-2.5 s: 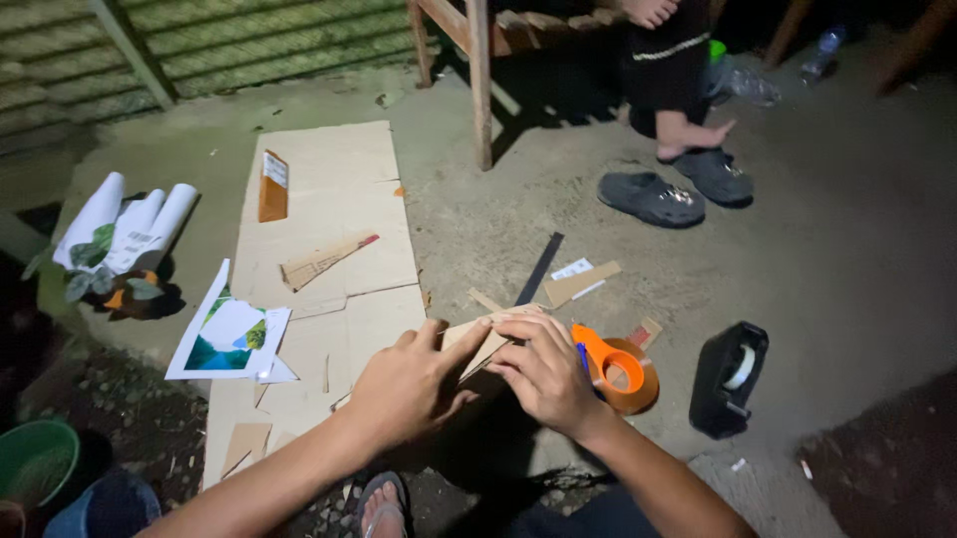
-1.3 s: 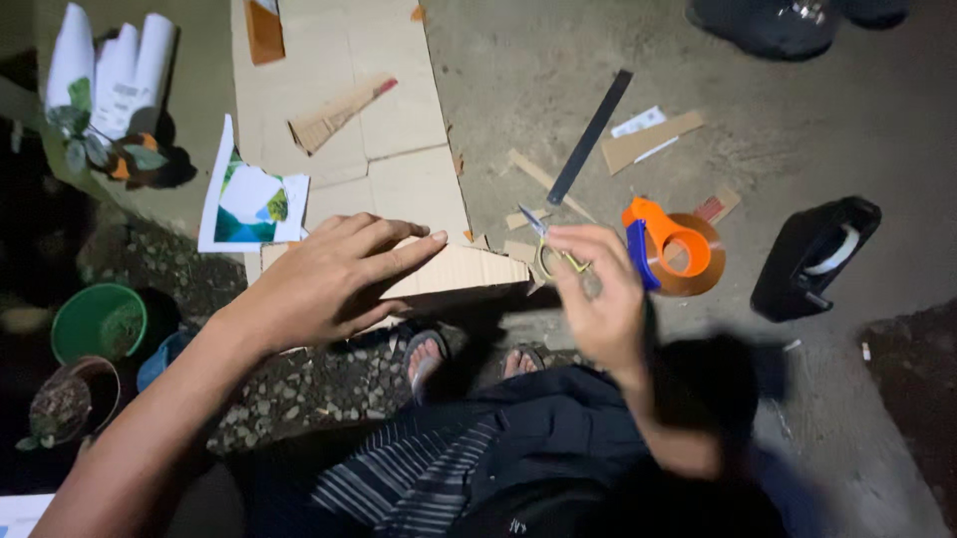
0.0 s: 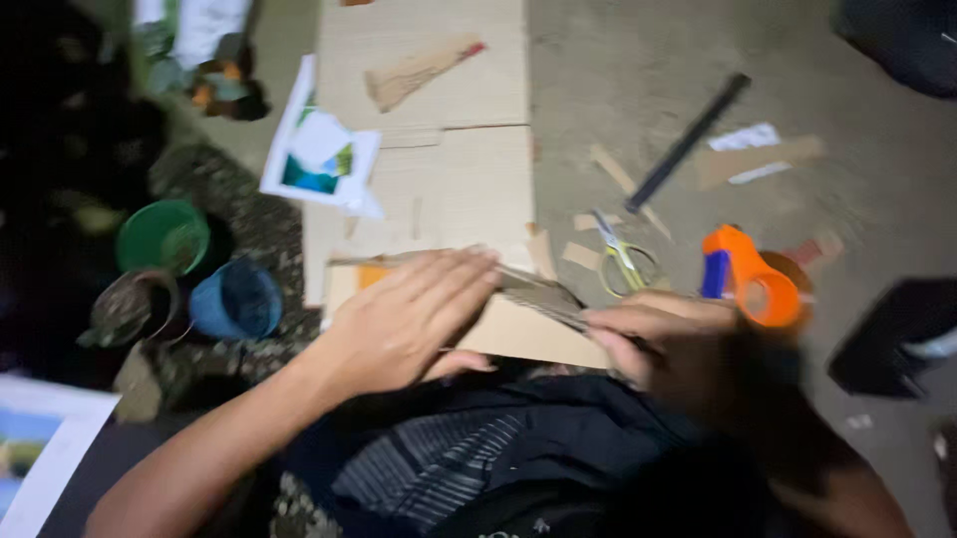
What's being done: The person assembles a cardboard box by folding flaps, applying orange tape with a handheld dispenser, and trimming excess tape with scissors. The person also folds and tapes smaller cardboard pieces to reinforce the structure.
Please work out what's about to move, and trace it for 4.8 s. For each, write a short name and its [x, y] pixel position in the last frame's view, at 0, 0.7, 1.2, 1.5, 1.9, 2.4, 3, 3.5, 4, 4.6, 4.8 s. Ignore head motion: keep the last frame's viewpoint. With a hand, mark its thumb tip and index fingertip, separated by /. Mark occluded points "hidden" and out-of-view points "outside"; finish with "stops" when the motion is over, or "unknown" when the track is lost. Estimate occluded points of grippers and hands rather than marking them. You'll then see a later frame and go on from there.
tapered cardboard box: [486, 318] [515, 215] [410, 190] [482, 291] [486, 317] [501, 313] [507, 319] [502, 306] [489, 301] [495, 292] [486, 283]
left hand: [486, 365]/[485, 268] [488, 259]/[492, 186] unknown
right hand: [604, 338]/[600, 314] [616, 183]/[589, 184] [450, 154]/[431, 132] [591, 256]/[563, 223] [565, 293]/[549, 275] [564, 279]/[560, 267] [544, 339]/[553, 276] [551, 326]/[552, 263] [669, 130]/outside [711, 217]/[735, 192] [607, 302]/[612, 295]

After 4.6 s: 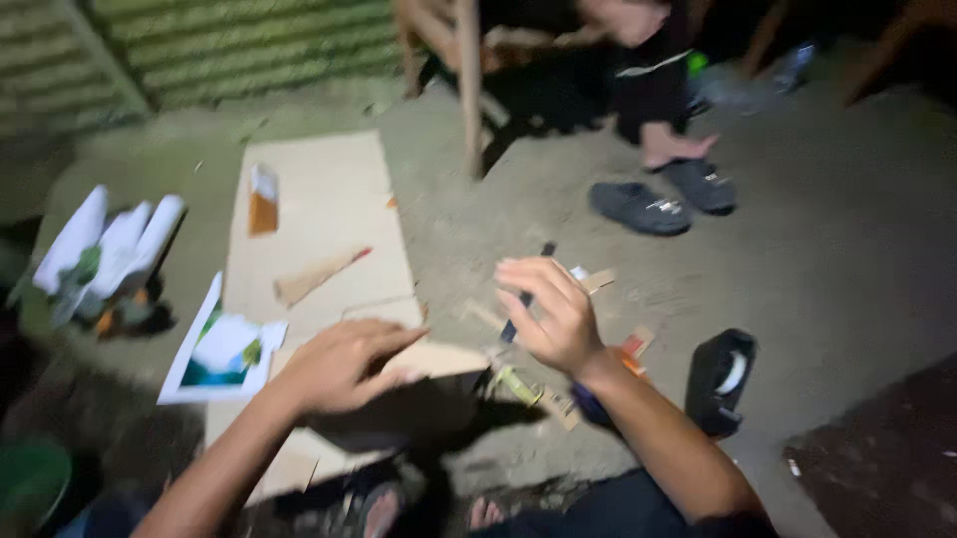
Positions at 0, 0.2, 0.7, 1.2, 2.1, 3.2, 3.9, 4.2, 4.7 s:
tapered cardboard box: [392, 392] [383, 384] [382, 385] [386, 392] [382, 386] [386, 395] [369, 380] [374, 389] [380, 394]
left hand: [410, 376]/[421, 330] [403, 359]/[418, 325] [413, 377]/[416, 326] [416, 372]/[423, 321] [414, 374]/[418, 324] [414, 365]/[423, 319] [411, 350]/[417, 309] [411, 360]/[420, 314] [416, 372]/[430, 313]
right hand: [501, 296]/[504, 278] [471, 373]/[469, 362] [461, 385]/[444, 370] [479, 350]/[488, 319] [450, 386]/[445, 370] [442, 377]/[450, 366] [437, 361]/[440, 348] [442, 370]/[444, 361] [442, 376]/[447, 368]

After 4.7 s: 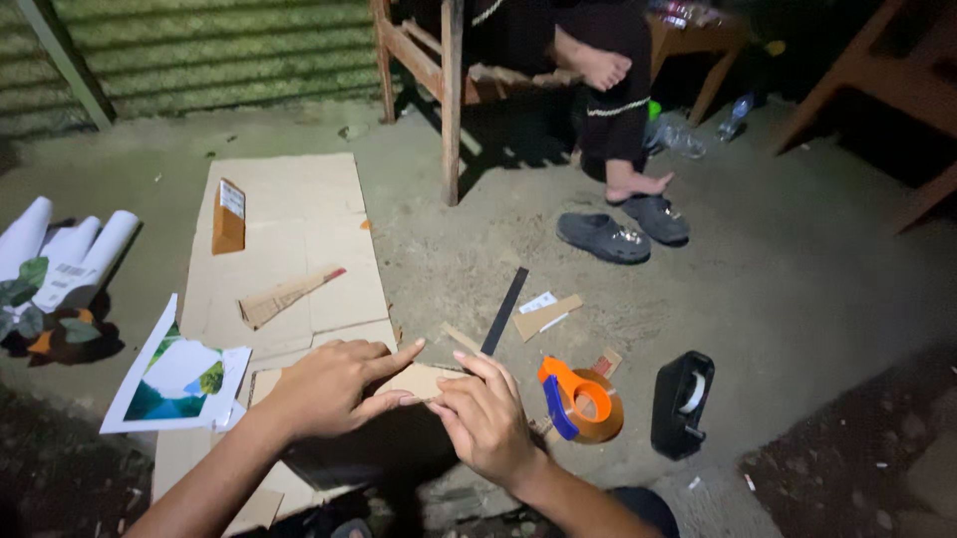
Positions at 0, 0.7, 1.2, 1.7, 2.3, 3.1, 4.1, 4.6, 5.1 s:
tapered cardboard box: [374, 426] [377, 424] [378, 407] [388, 410] [389, 410] [386, 411] [385, 413] [368, 402] [365, 403]
left hand: [411, 403]/[422, 342] [415, 408]/[427, 341] [409, 407]/[418, 342] [411, 414]/[421, 353] [411, 414]/[421, 358] [414, 412]/[417, 359] [418, 412]/[423, 339] [336, 426]/[342, 361] [351, 408]/[364, 359]
right hand: [437, 406]/[443, 399] [440, 401]/[441, 389] [438, 399]/[441, 387] [511, 392]/[562, 342] [487, 381]/[489, 319] [428, 432]/[489, 375] [435, 393]/[437, 369] stops

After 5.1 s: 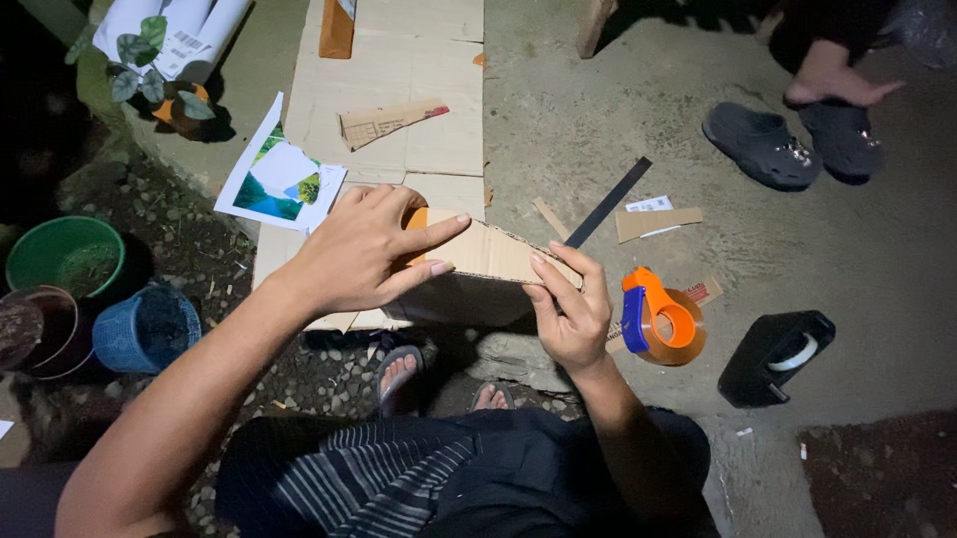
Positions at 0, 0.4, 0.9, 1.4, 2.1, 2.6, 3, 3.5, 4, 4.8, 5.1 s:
orange and blue tape dispenser: [661, 318] [661, 318] [661, 318] [661, 318] [661, 318] [661, 318] [661, 318] [663, 332] [658, 331] [564, 409] [551, 405]
left hand: [440, 270]/[465, 221] [473, 297]/[477, 225] [499, 288]/[520, 233] [493, 243]/[507, 188] [505, 242]/[515, 187] [497, 263]/[505, 181] [448, 306]/[455, 234] [507, 489]/[525, 456] [500, 505]/[520, 474] [533, 402]/[540, 325] [524, 403]/[536, 381]
right hand: [525, 283]/[537, 259] [532, 283]/[541, 261] [528, 287]/[539, 263] [529, 235]/[532, 210] [534, 239]/[544, 202] [532, 252]/[561, 194] [632, 284]/[657, 259] [620, 328]/[655, 324] [618, 329]/[650, 330] [540, 468]/[579, 395] [525, 458]/[557, 394]

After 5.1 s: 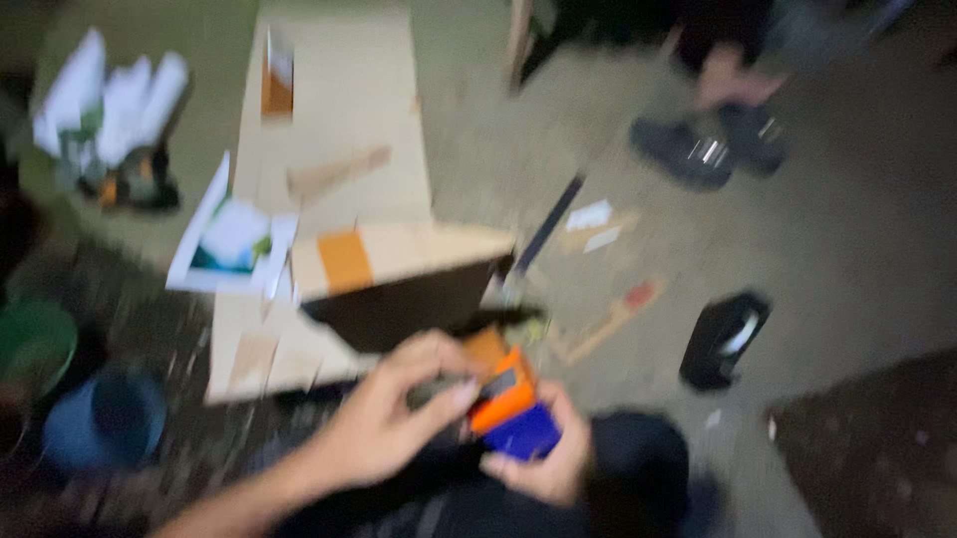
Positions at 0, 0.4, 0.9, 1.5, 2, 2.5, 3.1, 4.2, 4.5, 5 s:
orange and blue tape dispenser: [510, 407] [504, 401] [496, 403] [494, 403] [500, 402] [482, 369] [469, 355] [465, 339] [466, 343] [464, 351]
left hand: [468, 396]/[480, 377] [470, 378]/[473, 367] [462, 373]/[464, 372] [468, 367]/[468, 359] [476, 359]/[477, 353] [436, 179]/[421, 187] [437, 210]/[418, 222] [463, 254]/[460, 216] [473, 282]/[455, 224] [474, 285]/[448, 220]
right hand: [492, 462]/[514, 395] [483, 451]/[504, 394] [479, 461]/[502, 402] [475, 456]/[498, 401] [478, 458]/[501, 401] [461, 428]/[484, 384] [446, 395]/[466, 366] [440, 375]/[459, 354] [440, 379]/[480, 334] [454, 388]/[498, 321]

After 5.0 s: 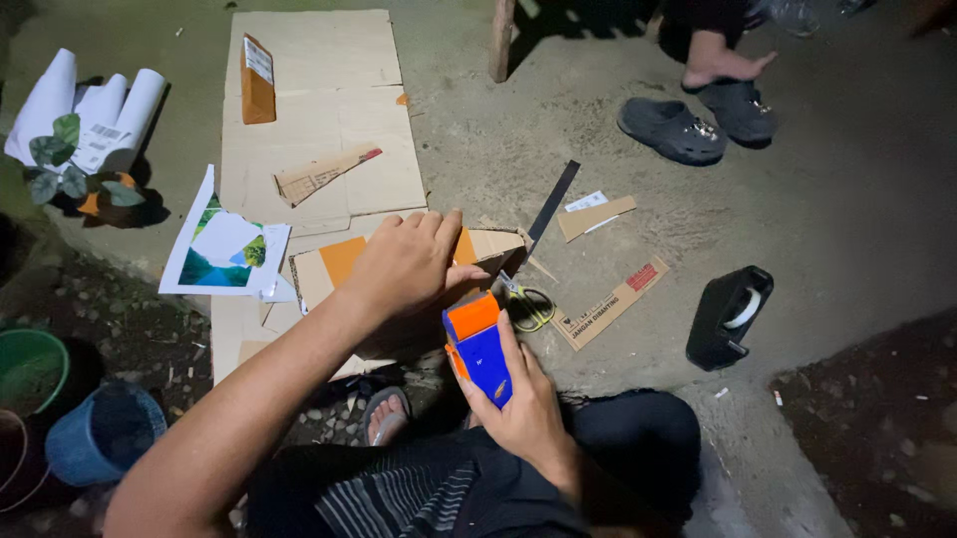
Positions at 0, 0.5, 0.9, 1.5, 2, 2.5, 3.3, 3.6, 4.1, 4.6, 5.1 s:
tapered cardboard box: [404, 287] [395, 286] [394, 282] [413, 291] [421, 282] [448, 299] [440, 287] [437, 283] [432, 281] [428, 287] [406, 287]
orange and blue tape dispenser: [478, 348] [503, 374] [515, 428] [621, 305] stops
left hand: [482, 278]/[451, 213] [480, 277]/[451, 216] [466, 267]/[447, 213] [457, 280]/[461, 194] [461, 265]/[451, 213] [480, 301]/[469, 213] [491, 260]/[487, 220] [496, 256]/[483, 224] [499, 253]/[485, 221] [496, 251]/[481, 220] [479, 252]/[479, 202]
right hand: [469, 384]/[510, 314] [506, 376]/[511, 308] [485, 420]/[484, 402] [582, 309]/[607, 268] [567, 325]/[600, 288] [526, 313]/[549, 277] [512, 253]/[505, 226] [515, 250]/[509, 227] [511, 255]/[514, 225] [503, 264]/[512, 232] [501, 245]/[498, 225]

